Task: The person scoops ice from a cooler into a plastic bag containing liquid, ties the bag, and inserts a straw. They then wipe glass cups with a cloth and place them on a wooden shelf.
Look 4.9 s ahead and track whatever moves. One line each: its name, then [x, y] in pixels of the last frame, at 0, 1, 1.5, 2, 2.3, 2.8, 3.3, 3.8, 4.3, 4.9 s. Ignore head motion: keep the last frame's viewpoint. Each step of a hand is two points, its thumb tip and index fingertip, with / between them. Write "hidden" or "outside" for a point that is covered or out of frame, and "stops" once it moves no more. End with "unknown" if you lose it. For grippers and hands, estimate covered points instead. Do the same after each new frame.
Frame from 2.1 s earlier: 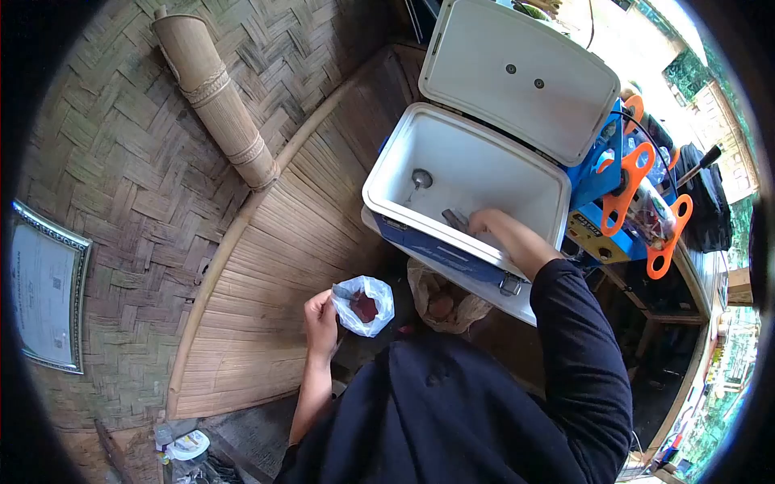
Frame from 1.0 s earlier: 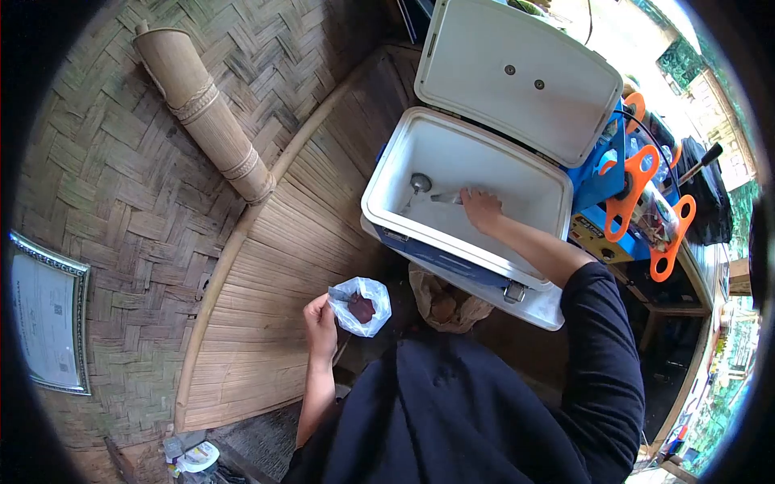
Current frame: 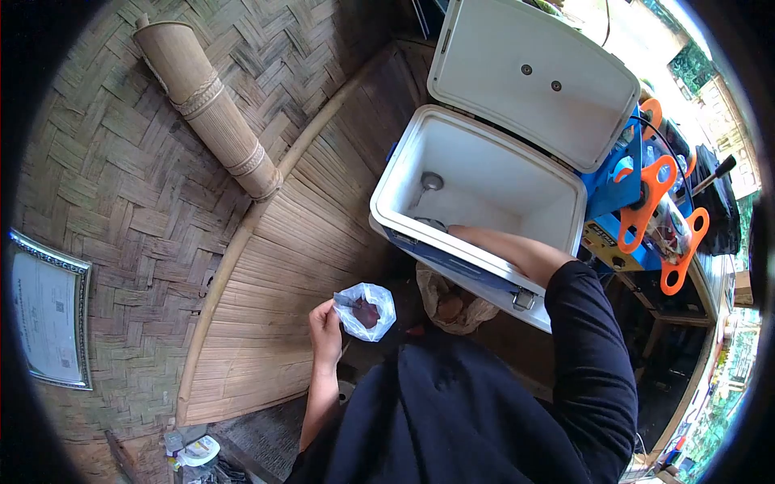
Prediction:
metal ice scoop: [432, 225] [465, 196] [479, 214] [482, 270] [488, 272] [512, 243] [546, 199] [552, 191] [532, 192] [510, 241]
clear plastic drink bag: [364, 312] [382, 289] [398, 270] [430, 284] [439, 283] [448, 263] [456, 219] [443, 233] [442, 258] [437, 272]
glass mug: hidden [376, 301] [391, 299] [409, 307] [416, 307] [427, 292] [442, 260] [440, 270] [433, 292] [425, 304]
long metal spoon: [355, 302] [363, 277] hidden hidden hidden hidden hidden [410, 200] [407, 229] [412, 254]
left hand: [333, 303]/[347, 303] [347, 276]/[359, 292] [362, 260]/[365, 284] [398, 266]/[383, 290] [401, 268]/[387, 292] [405, 248]/[397, 274] [409, 204]/[414, 229] [389, 214]/[403, 237] [389, 238]/[402, 257] [395, 259]/[398, 283]
right hand: [446, 242]/[448, 247] [476, 197]/[486, 216] [493, 213]/[518, 228] [479, 286]/[537, 259] [476, 291]/[539, 263] [501, 252]/[557, 237] [552, 202]/[591, 217] [571, 198]/[593, 221] [558, 222]/[565, 230] [542, 222]/[560, 243]

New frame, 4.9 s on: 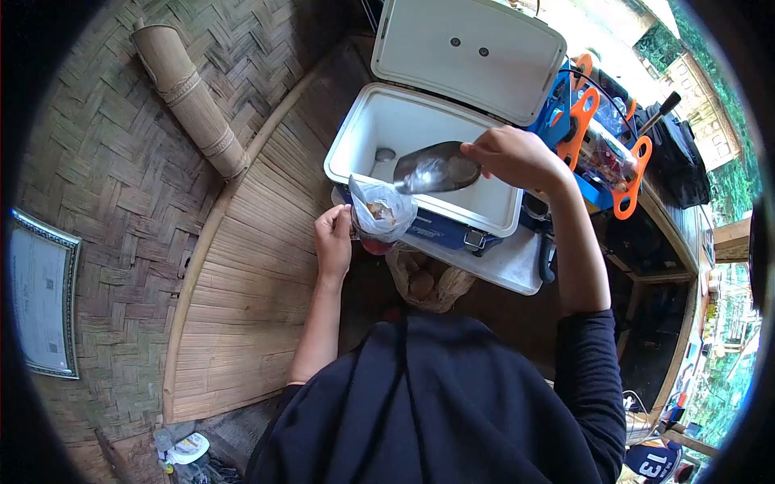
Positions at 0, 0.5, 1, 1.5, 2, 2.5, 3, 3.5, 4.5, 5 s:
metal ice scoop: [440, 168] [427, 164] [442, 166] [410, 164] [429, 184] [449, 205] [411, 202] [395, 194] [411, 171] [437, 178]
clear plastic drink bag: [383, 212] [383, 217] [364, 240] [364, 238] [361, 241] [357, 244] [348, 248] [342, 250] stops
long metal spoon: [358, 197] [358, 201] [339, 222] [339, 222] [336, 226] [333, 229] [322, 234] [316, 238] stops
left hand: [344, 202]/[349, 225] [343, 206]/[348, 231] [324, 222]/[321, 247] [324, 221]/[325, 245] unknown
right hand: [462, 145]/[489, 168] [464, 139]/[477, 145] [456, 171]/[457, 167] [426, 169]/[424, 161] [447, 170]/[447, 165] [453, 202]/[456, 206] [423, 209]/[428, 212] [401, 197]/[404, 202] [412, 178]/[434, 190] [435, 192]/[459, 192]

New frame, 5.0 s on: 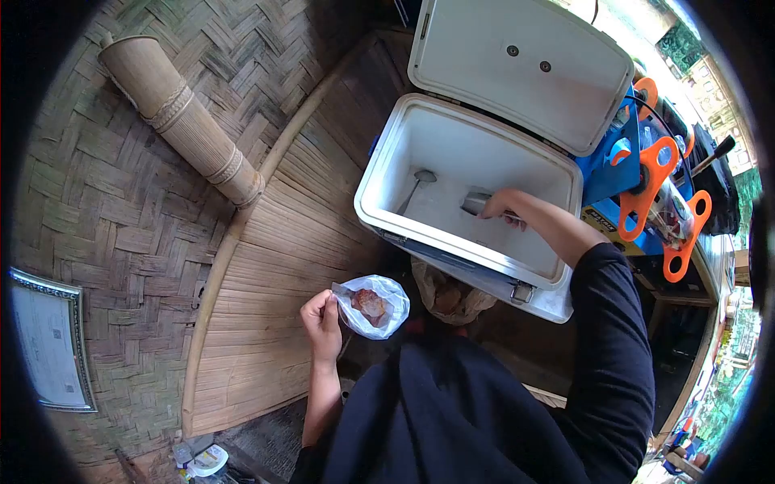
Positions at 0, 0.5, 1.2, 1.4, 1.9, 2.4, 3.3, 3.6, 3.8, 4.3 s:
metal ice scoop: [477, 202] [446, 188] [417, 216] [419, 200] [482, 200] [493, 274] [512, 193] [503, 196] [489, 197] [478, 202]
clear plastic drink bag: [372, 306] [381, 304] [380, 304] [383, 295] [420, 273] [433, 288] [412, 289] [390, 293] [388, 307] [380, 306]
glass mug: hidden hidden hidden hidden [401, 299] [417, 314] hidden hidden hidden hidden
long metal spoon: [344, 292] [353, 288] [353, 288] [355, 278] [393, 254] [388, 257] [377, 263] [355, 272] [356, 288] [347, 291]
left hand: [332, 293]/[330, 315] [340, 289]/[337, 311] [339, 290]/[338, 312] [338, 284]/[345, 295] [376, 260]/[369, 287] [396, 269]/[386, 296] [360, 274]/[359, 300] [337, 283]/[346, 300] [341, 295]/[349, 313] [334, 296]/[344, 313]
right hand: [475, 218]/[500, 219] [450, 206]/[465, 193] [433, 233]/[440, 239] [441, 206]/[452, 214] [528, 200]/[537, 206] [540, 259]/[563, 249] [539, 201]/[548, 192] [514, 214]/[514, 206] [503, 216]/[507, 196] [504, 211]/[507, 203]

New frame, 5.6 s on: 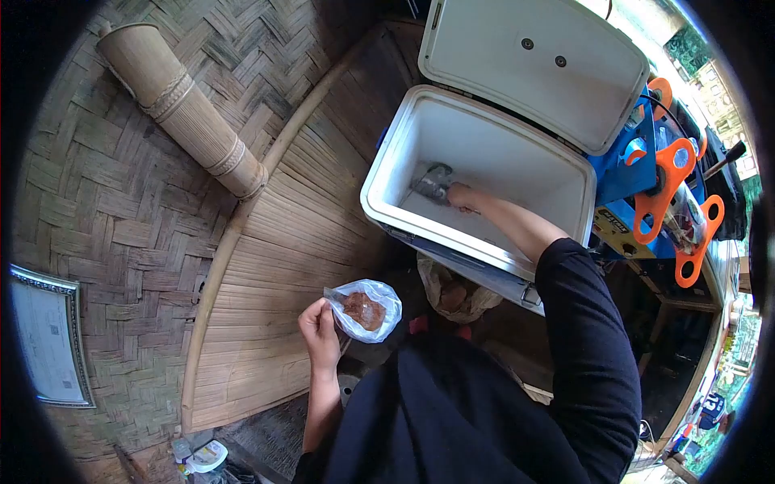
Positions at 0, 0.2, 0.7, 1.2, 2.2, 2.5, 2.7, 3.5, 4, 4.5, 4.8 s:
metal ice scoop: [434, 183] [435, 180] [453, 202] [476, 181] [511, 341] [528, 360] [542, 360] [508, 225] hidden hidden hidden
clear plastic drink bag: [364, 311] [367, 310] [374, 308] [393, 295] [432, 326] [434, 328] [435, 330] [432, 312] [454, 321] [472, 325] [474, 335]
glass mug: hidden hidden hidden hidden [415, 353] hidden hidden hidden [433, 338] [448, 337] [450, 342]
long metal spoon: [335, 295] [337, 296] [344, 292] [365, 275] [403, 301] [400, 300] [399, 301] [398, 285] [421, 285] [437, 290] [440, 291]
left hand: [323, 301]/[326, 321] [323, 304]/[326, 304] [331, 297]/[337, 311] [349, 283]/[353, 307] [386, 309]/[383, 335] [381, 312]/[383, 337] [381, 313]/[386, 339] [379, 298]/[385, 322] [400, 294]/[395, 321] [412, 293]/[406, 321] [414, 297]/[411, 324]
right hand: [447, 200]/[450, 206] [447, 193]/[450, 197] [470, 201]/[477, 209] [502, 178]/[513, 188] [566, 300]/[587, 306] [593, 324]/[612, 320] [620, 325]/[631, 322] [499, 213]/[499, 207] [490, 326]/[501, 316] [526, 331]/[532, 325] [496, 387]/[517, 354]

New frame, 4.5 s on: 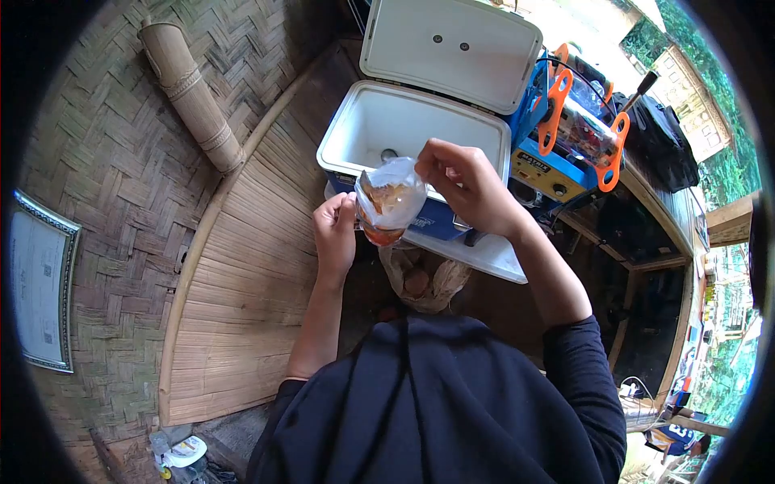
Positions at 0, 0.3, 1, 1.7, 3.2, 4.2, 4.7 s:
clear plastic drink bag: [391, 196] [392, 198] [402, 225] [548, 340] outside outside outside
glass mug: [383, 230] [384, 233] [388, 253] [515, 348] outside outside outside
long metal spoon: [368, 189] [369, 186] [380, 201] [521, 305] outside outside outside
left hand: [350, 190]/[348, 218] [350, 190]/[351, 218] [360, 204]/[354, 233] [505, 299]/[480, 312] outside outside outside
right hand: [420, 171]/[427, 172] [411, 221]/[411, 175] [422, 211]/[431, 212] [602, 347]/[587, 342] outside outside outside

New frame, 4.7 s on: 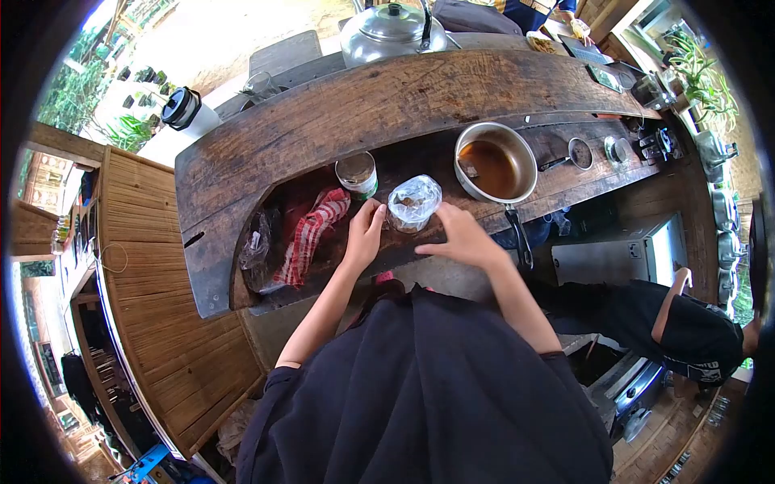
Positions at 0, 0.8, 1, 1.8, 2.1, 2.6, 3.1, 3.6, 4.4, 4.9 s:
long metal spoon: [403, 201] [409, 198] [410, 197] [443, 209] [505, 179] [444, 203] [439, 182] [439, 182] [439, 182] hidden
left hand: [381, 208]/[382, 217] [388, 199]/[387, 197] [389, 198]/[387, 195] [391, 195]/[388, 197] [388, 195]/[387, 197] [380, 189]/[380, 192] [390, 203]/[386, 212] [363, 178]/[367, 175] [406, 249]/[399, 186] [415, 240]/[413, 197]
right hand: [424, 251]/[428, 203] [418, 195]/[418, 190] [428, 195]/[427, 191] [487, 221]/[485, 217] [564, 213]/[568, 208] [452, 235]/[454, 230] [427, 208]/[440, 219] [466, 182]/[464, 197] [398, 204]/[394, 182] [412, 191]/[411, 200]

